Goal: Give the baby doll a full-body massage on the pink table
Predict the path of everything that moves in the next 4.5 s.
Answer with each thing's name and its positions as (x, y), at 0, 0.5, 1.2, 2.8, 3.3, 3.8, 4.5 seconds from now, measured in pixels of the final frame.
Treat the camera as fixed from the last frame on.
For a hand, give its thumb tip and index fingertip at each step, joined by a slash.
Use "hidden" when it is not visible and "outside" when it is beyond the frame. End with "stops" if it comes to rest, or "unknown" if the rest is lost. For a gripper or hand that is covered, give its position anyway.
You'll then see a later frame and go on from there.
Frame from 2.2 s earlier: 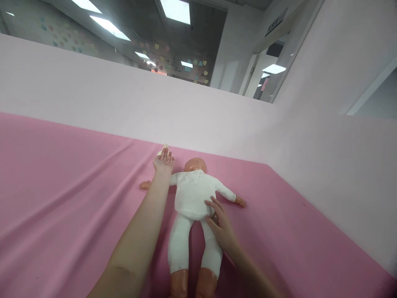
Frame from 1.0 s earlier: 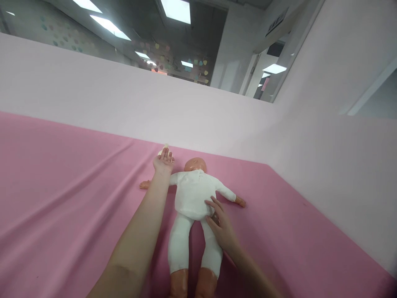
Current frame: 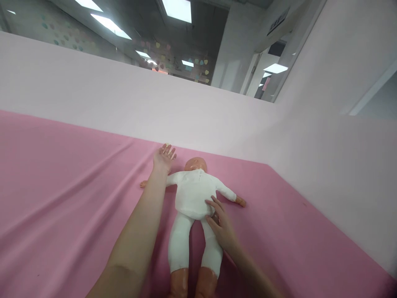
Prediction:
left hand: (163, 148)/(167, 144) (173, 149)/(174, 142) (198, 150)/(200, 148) (265, 272)/(257, 217) (261, 237)/(257, 211) (253, 210)/(244, 208) (239, 201)/(229, 199)
right hand: (208, 216)/(205, 201) (208, 215)/(206, 201) (209, 211)/(207, 200) (235, 204)/(231, 187) unknown

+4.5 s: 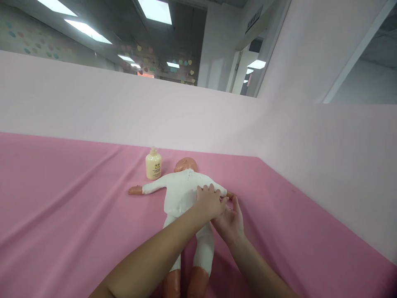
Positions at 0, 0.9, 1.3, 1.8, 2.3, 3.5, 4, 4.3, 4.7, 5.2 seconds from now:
left hand: (227, 195)/(219, 195) (237, 247)/(236, 208) unknown
right hand: (231, 192)/(221, 189) (226, 225)/(227, 203) unknown

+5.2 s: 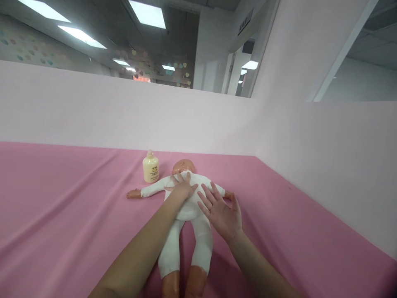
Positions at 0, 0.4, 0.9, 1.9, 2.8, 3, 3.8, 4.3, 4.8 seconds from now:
left hand: (197, 183)/(187, 173) (201, 192)/(195, 179) (199, 200)/(198, 185) (198, 203)/(197, 187) (194, 198)/(195, 186) (192, 195)/(191, 182) (189, 194)/(191, 183) (185, 192)/(185, 181) (184, 192)/(185, 181)
right hand: (232, 189)/(211, 182) (206, 201)/(202, 189) (191, 210)/(195, 190) (193, 182)/(196, 173) (195, 190)/(193, 177) (192, 192)/(192, 178) (192, 206)/(183, 203) (200, 190)/(206, 207) (200, 192)/(198, 196)

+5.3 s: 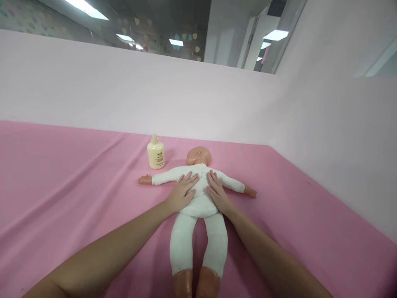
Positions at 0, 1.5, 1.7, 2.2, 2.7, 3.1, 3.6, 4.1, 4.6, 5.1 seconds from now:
left hand: (195, 188)/(201, 178) (192, 182)/(192, 169) (192, 182)/(192, 169) (193, 184)/(193, 170) (197, 189)/(202, 177) (198, 192)/(206, 182) (202, 198)/(211, 196) (201, 195)/(205, 199) (201, 194)/(205, 200) (197, 187)/(201, 198)
right hand: (206, 185)/(206, 171) (206, 188)/(213, 206) (205, 188)/(215, 204) (207, 185)/(204, 190) (207, 186)/(208, 171) unknown

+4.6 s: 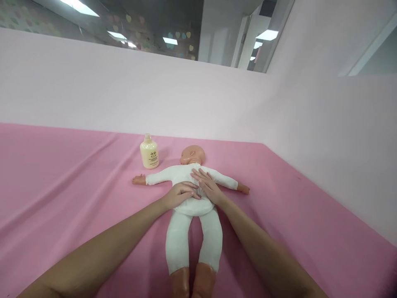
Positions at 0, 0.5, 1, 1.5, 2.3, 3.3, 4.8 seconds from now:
left hand: (195, 192)/(200, 198) (191, 185)/(195, 196) (188, 181)/(195, 188) (188, 180)/(196, 175) (187, 180)/(187, 167) (191, 184)/(193, 171) (191, 181)/(181, 198)
right hand: (198, 179)/(190, 173) (207, 173)/(194, 184) (206, 174)/(198, 190) (198, 183)/(197, 198) (192, 192)/(195, 205) (195, 186)/(196, 169) (195, 184)/(187, 181)

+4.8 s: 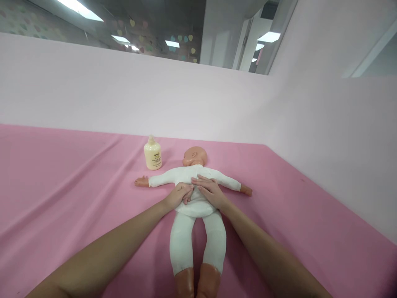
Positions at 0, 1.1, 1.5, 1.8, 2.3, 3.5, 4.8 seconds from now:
left hand: (194, 183)/(184, 199) (194, 183)/(201, 184) (197, 186)/(202, 177) (193, 182)/(193, 169) (189, 180)/(184, 168) (194, 189)/(201, 190) (190, 180)/(198, 183)
right hand: (197, 185)/(190, 182) (197, 195)/(198, 211) (196, 195)/(197, 209) (194, 198)/(198, 211) (203, 181)/(200, 184) (200, 184)/(200, 167) (199, 186)/(195, 196)

